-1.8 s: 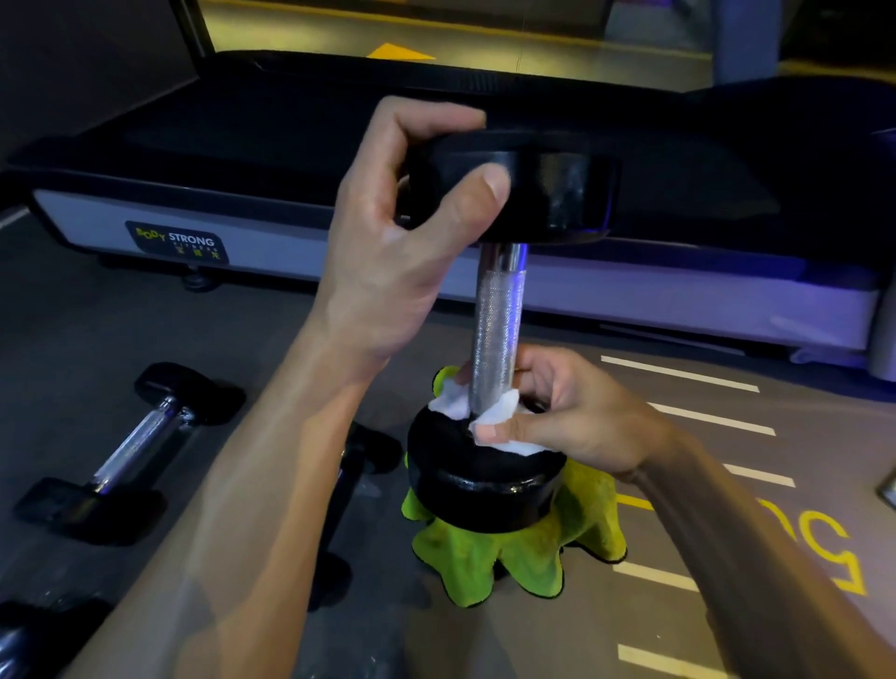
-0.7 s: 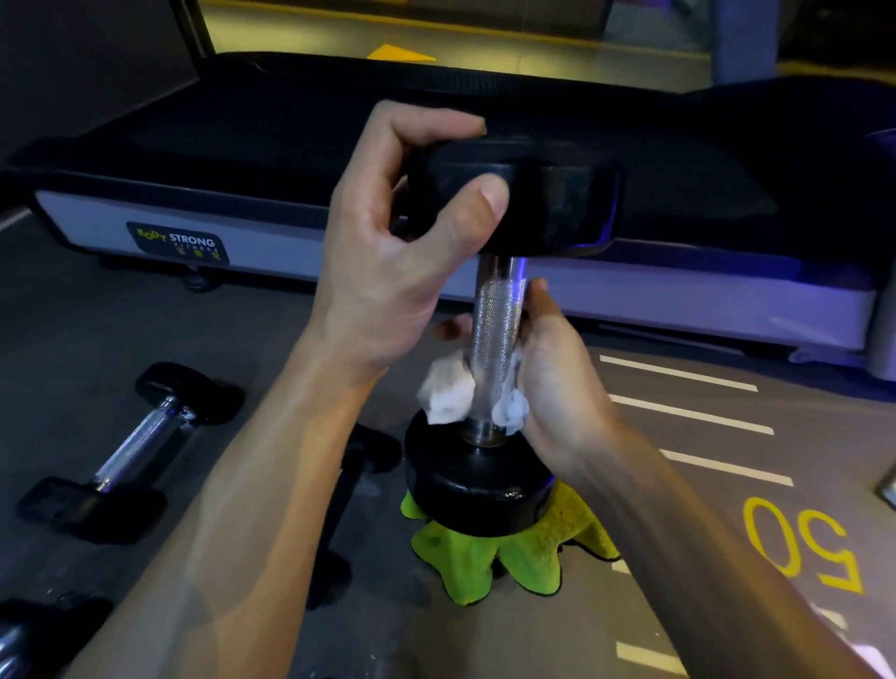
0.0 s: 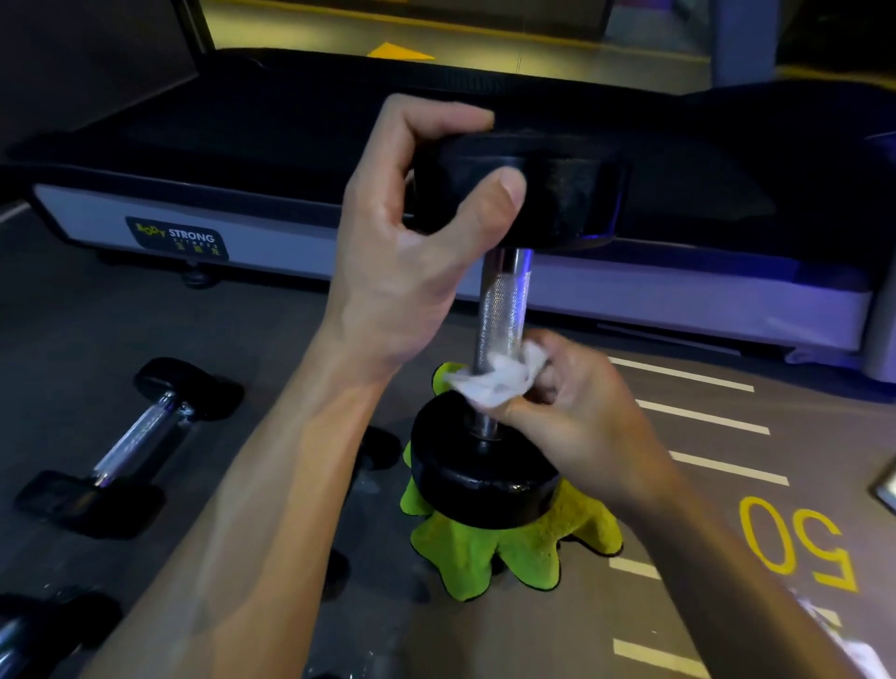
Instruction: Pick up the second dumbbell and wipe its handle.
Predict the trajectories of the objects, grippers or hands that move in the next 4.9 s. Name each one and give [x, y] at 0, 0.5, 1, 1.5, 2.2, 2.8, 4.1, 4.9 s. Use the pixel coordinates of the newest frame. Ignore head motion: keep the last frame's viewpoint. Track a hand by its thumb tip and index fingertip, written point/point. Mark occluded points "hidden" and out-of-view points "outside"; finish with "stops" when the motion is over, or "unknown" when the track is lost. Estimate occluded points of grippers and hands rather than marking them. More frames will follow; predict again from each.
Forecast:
black dumbbell with chrome handle: [500, 329] [494, 328] [496, 323] [490, 326] [493, 329] [477, 325] stops
white wet wipe: [498, 378] [547, 370] [473, 366] [499, 377] [477, 357] [469, 319] [474, 311] [448, 387]
left hand: [509, 174]/[480, 139] [504, 179]/[476, 140] [504, 177]/[476, 139] [498, 177]/[474, 138] [480, 173]/[457, 137] [464, 167]/[439, 136] [491, 174]/[459, 138] [481, 167]/[449, 134]
right hand: [471, 405]/[478, 354] [564, 367]/[472, 335] [522, 340]/[552, 290] [511, 297]/[459, 359] [509, 260]/[464, 326] [463, 252]/[443, 289] [490, 251]/[473, 256] [466, 343]/[464, 297]

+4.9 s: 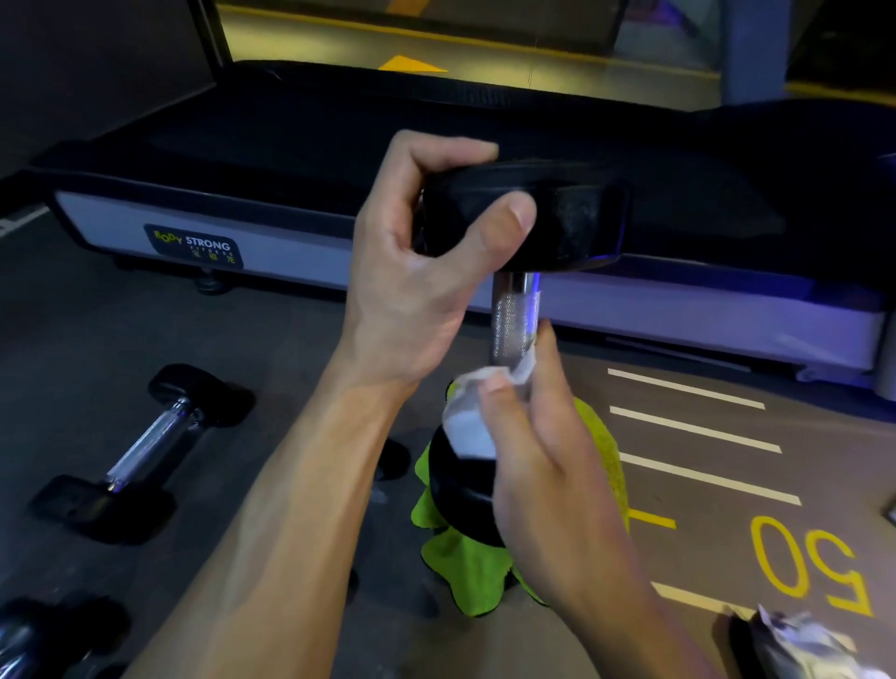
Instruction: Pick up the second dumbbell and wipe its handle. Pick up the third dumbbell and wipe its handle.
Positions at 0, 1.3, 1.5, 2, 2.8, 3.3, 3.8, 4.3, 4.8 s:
black dumbbell with chrome handle: [512, 347] [518, 363] [526, 355] [457, 341] [212, 426] [245, 445] [253, 450] stops
black dumbbell with chrome handle: [146, 447] [146, 447] [146, 447] [146, 447] [146, 447] [146, 447] [148, 439] [150, 448] [208, 356]
white wet wipe: [473, 406] [534, 435] [537, 432] [554, 418] [319, 490] [316, 496] [294, 498] [295, 465] [399, 443]
left hand: [515, 195]/[483, 161] [530, 243]/[473, 166] [539, 385]/[504, 314] [469, 347]/[473, 361] [234, 446]/[207, 474] [257, 449]/[240, 465] [175, 436]/[164, 436] [175, 434]/[155, 444] [234, 337]/[223, 334]
right hand: [493, 364]/[489, 316] [525, 421]/[488, 396] [534, 410]/[496, 407] [533, 414]/[540, 399] [304, 487]/[308, 489] [304, 491]/[306, 489] [298, 499]/[287, 496] [305, 462]/[293, 458] [405, 439]/[389, 433]

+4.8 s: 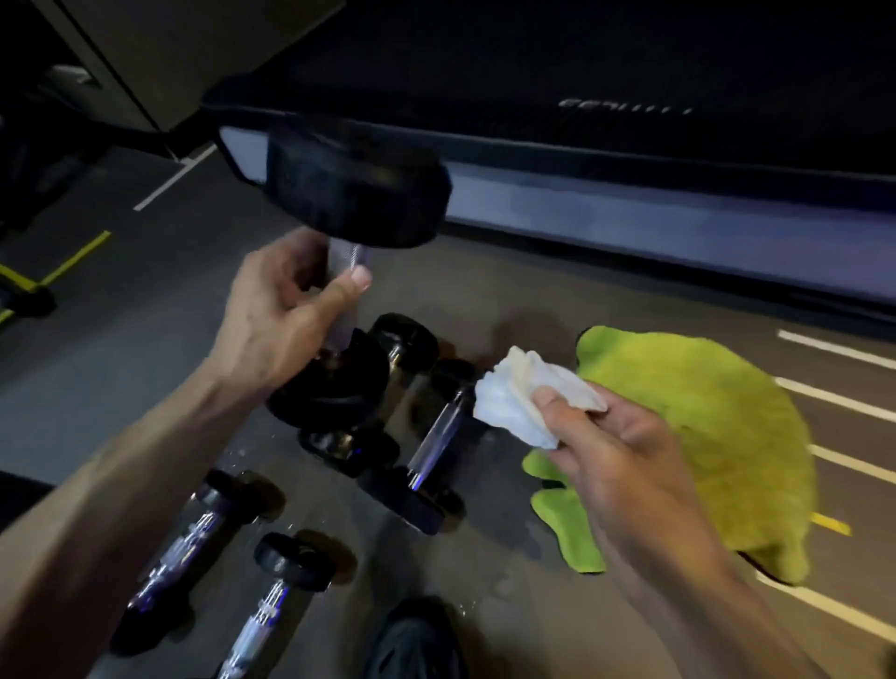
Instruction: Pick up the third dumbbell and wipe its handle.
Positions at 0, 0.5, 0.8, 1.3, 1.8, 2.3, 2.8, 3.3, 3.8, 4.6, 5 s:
black dumbbell with chrome handle: [343, 287] [825, 353] [818, 340] [837, 357] [819, 350] [818, 350] [837, 361] [845, 349] [838, 344] [863, 347] [865, 358]
white wet wipe: [529, 396] outside [827, 448] [827, 481] outside outside [739, 479] [736, 419] [748, 442] [765, 382] [849, 262]
left hand: [366, 269]/[356, 265] [822, 290]/[819, 281] [837, 299]/[800, 284] [833, 254]/[706, 53] [800, 234]/[790, 54] [813, 230]/[800, 46] [831, 249]/[833, 61] [849, 238]/[854, 45] [840, 240]/[843, 52] [860, 239]/[867, 42] [805, 83]/[878, 30]
right hand: [537, 393]/[518, 384] outside [821, 461]/[816, 402] [827, 499]/[801, 440] outside outside [745, 477]/[689, 472] [767, 396]/[745, 386] [792, 469]/[728, 450] [781, 407]/[738, 382] [808, 392]/[824, 283]

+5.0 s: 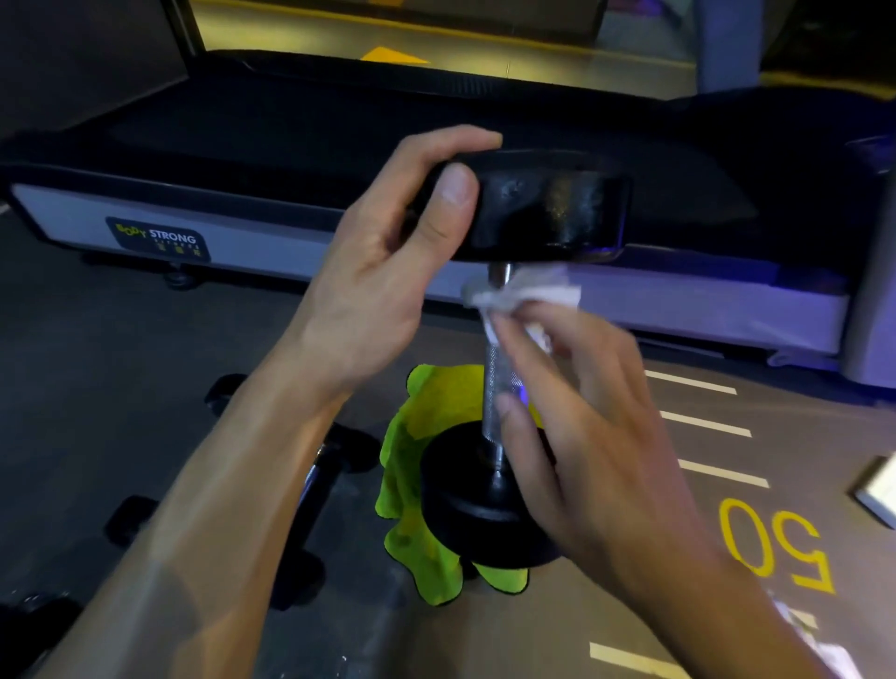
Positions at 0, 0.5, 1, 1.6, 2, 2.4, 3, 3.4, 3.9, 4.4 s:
white wet wipe: [521, 297] [516, 287] [493, 397] [512, 341] [488, 432] [491, 439] [507, 324] [497, 314] [493, 354] [493, 330]
left hand: [452, 182]/[489, 154] [479, 181]/[508, 155] [478, 179]/[504, 147] [491, 186]/[512, 154] [482, 189]/[504, 157] [527, 208]/[467, 167] [496, 214]/[464, 164] [504, 212]/[472, 163] [498, 209]/[466, 165] [497, 213]/[465, 170]
right hand: [517, 390]/[510, 312] [520, 362]/[515, 295] [494, 423]/[478, 394] [515, 365]/[481, 331] [487, 444]/[487, 453] [488, 466]/[481, 470] [491, 352]/[512, 341] [487, 333]/[478, 309] [496, 361]/[496, 357] [492, 319]/[515, 329]

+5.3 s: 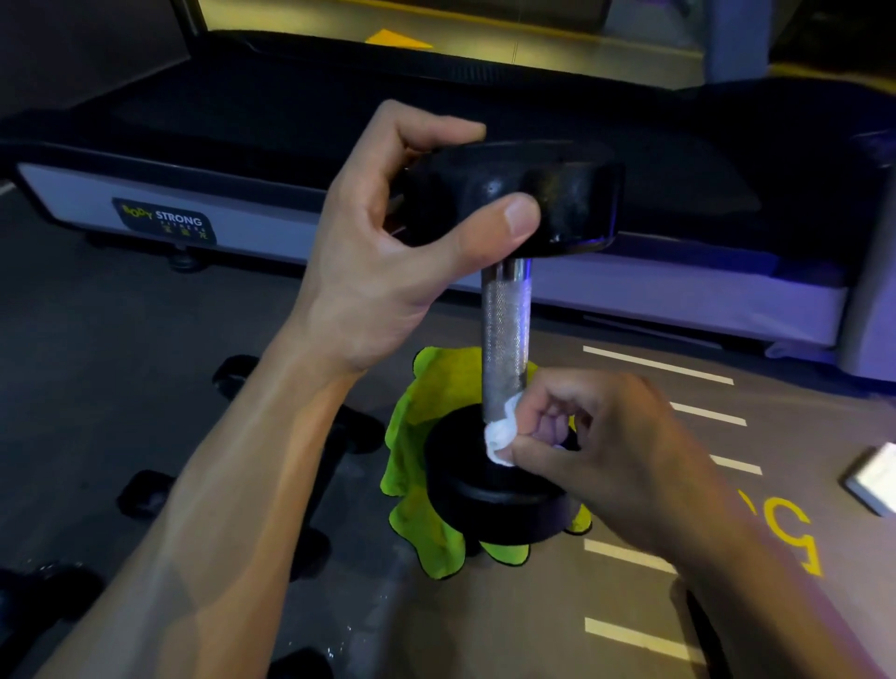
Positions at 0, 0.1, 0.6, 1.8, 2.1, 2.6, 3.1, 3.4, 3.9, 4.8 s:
white wet wipe: [503, 431] [522, 430] [518, 345] [532, 302] [519, 300] [519, 399] [457, 446] [516, 456] [646, 398] [588, 411]
left hand: [516, 202]/[473, 146] [521, 205]/[478, 149] [524, 204]/[480, 148] [529, 201]/[489, 150] [498, 192]/[465, 152] [481, 187]/[449, 149] [523, 210]/[480, 152] [523, 219]/[480, 154] [529, 213]/[484, 149] [533, 208]/[488, 148]
right hand: [501, 453]/[533, 448] [515, 449]/[538, 440] [506, 355]/[529, 354] [543, 270]/[500, 299] [525, 287]/[482, 318] [524, 412]/[513, 441] [476, 493]/[467, 480] [563, 458]/[516, 455] [673, 375]/[634, 403] [590, 386]/[580, 382]

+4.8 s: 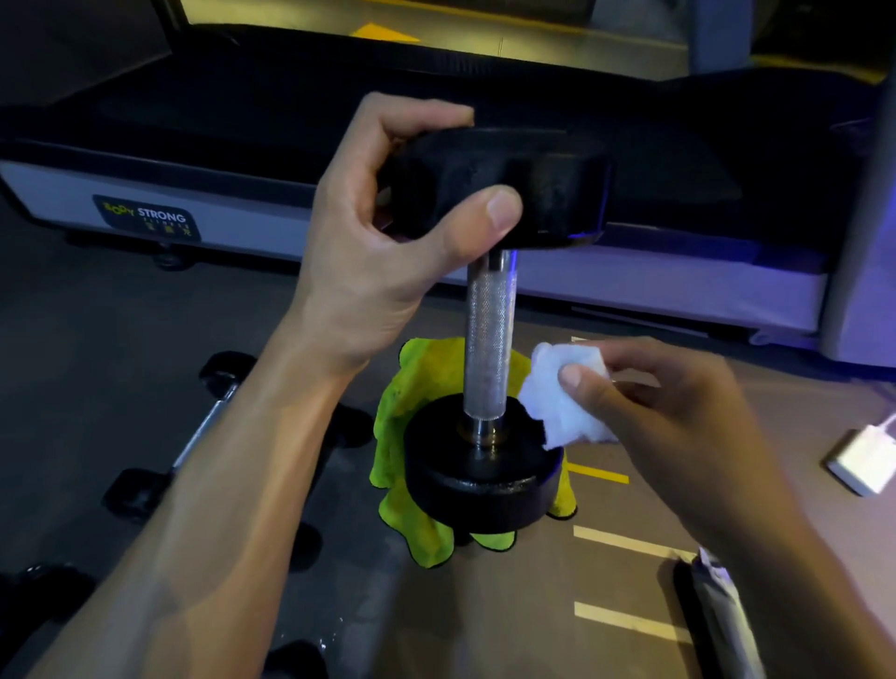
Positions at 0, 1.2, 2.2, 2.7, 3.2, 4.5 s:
black dumbbell with chrome handle: [489, 333] [489, 332] [489, 334] [496, 344] [521, 347] [500, 335]
white wet wipe: [566, 393] [582, 359] [521, 407] [457, 424] [499, 387] [487, 356]
left hand: [501, 189]/[458, 131] [509, 193]/[466, 131] [505, 199]/[463, 139] [527, 216]/[483, 136] [576, 220]/[531, 145] [526, 190]/[488, 133]
right hand: [568, 369]/[557, 365] [589, 262]/[635, 339] [509, 339]/[479, 367] [516, 284]/[459, 346] [539, 366]/[523, 342] [518, 292]/[476, 326]

